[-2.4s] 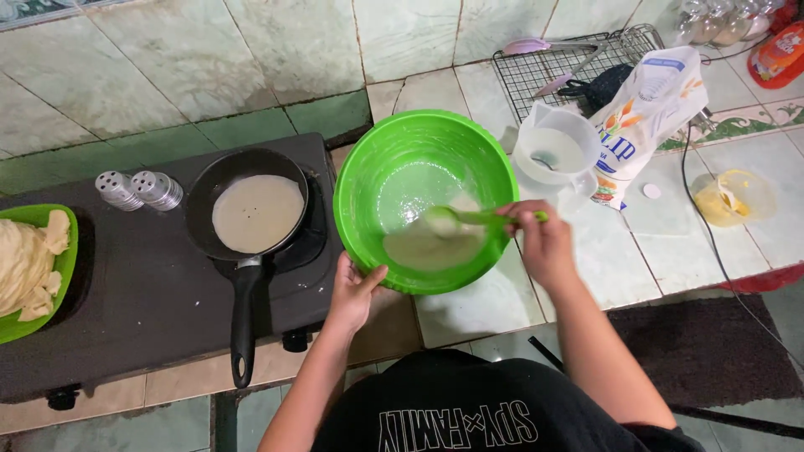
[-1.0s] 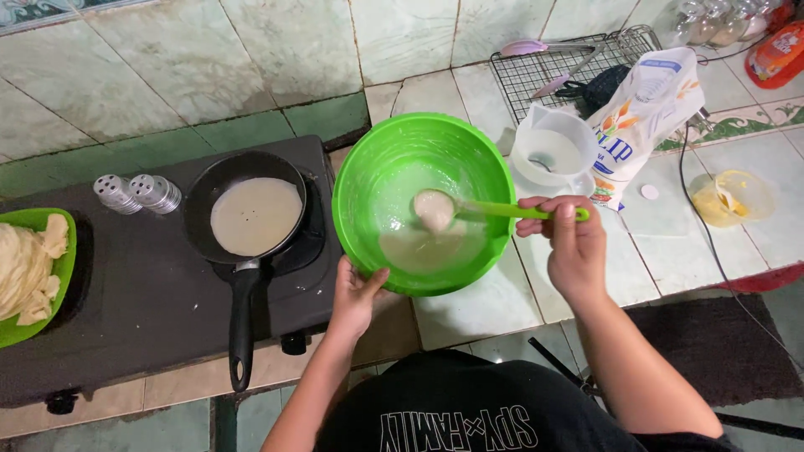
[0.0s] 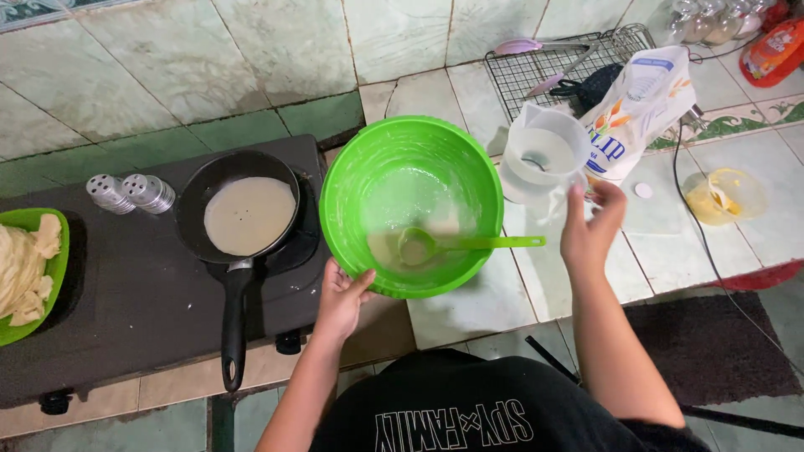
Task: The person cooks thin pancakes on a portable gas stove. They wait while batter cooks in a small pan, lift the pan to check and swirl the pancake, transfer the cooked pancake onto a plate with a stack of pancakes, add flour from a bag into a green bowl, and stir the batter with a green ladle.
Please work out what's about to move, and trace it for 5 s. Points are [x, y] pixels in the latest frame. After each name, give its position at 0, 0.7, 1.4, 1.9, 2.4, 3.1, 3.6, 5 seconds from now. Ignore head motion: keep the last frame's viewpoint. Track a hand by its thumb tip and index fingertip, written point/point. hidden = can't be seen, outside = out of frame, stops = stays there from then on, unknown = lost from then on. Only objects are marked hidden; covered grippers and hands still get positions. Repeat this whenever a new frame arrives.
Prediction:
green mixing bowl: [411, 206] [412, 210] [426, 217] [426, 217] [426, 219] [426, 220] [407, 206] [417, 203]
green ladle: [467, 244] [467, 244] [467, 244] [467, 244] [467, 244] [467, 244] [467, 244] [378, 236]
clear plastic measuring jug: [545, 153] [551, 175] [560, 213] [554, 212] [549, 212] [555, 196] [546, 187] [546, 187]
left hand: [370, 272]/[356, 255] [366, 270]/[352, 255] [368, 256]/[361, 246] [368, 257]/[362, 246] [369, 257]/[361, 244] [369, 262]/[361, 249] [369, 272]/[354, 252] [378, 274]/[357, 250]
right hand: [576, 190]/[598, 188] [594, 180]/[598, 193] [615, 208]/[627, 225] [603, 203]/[610, 217] [598, 199]/[606, 214] [605, 194]/[619, 214] [614, 204]/[619, 206] [411, 268]/[400, 254]

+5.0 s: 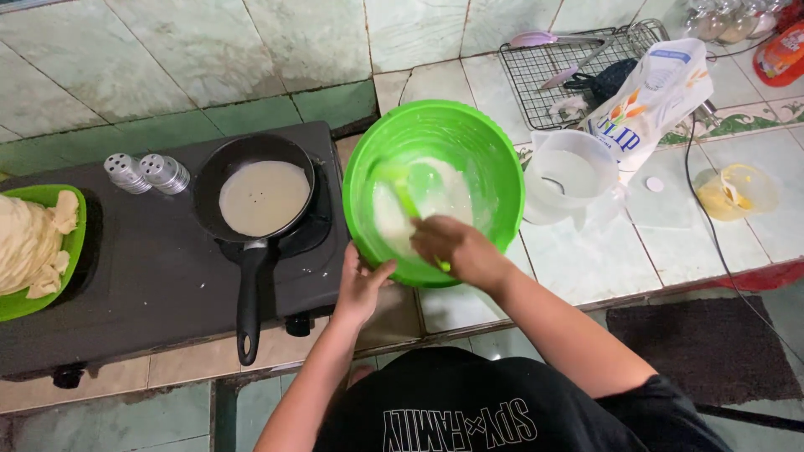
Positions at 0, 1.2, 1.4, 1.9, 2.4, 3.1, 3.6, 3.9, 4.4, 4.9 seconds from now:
green ladle: [412, 213] [479, 228] [471, 210] [472, 245] [465, 185] [473, 226] [480, 212] [481, 212] [449, 215] [462, 219]
right hand: [429, 255]/[419, 241] [534, 210]/[507, 228] [516, 208]/[496, 220] [496, 258]/[492, 267] [484, 212]/[481, 211] [507, 210]/[495, 231] [503, 199]/[493, 221] [500, 198]/[494, 219] [484, 197]/[477, 218] [484, 189]/[479, 213]

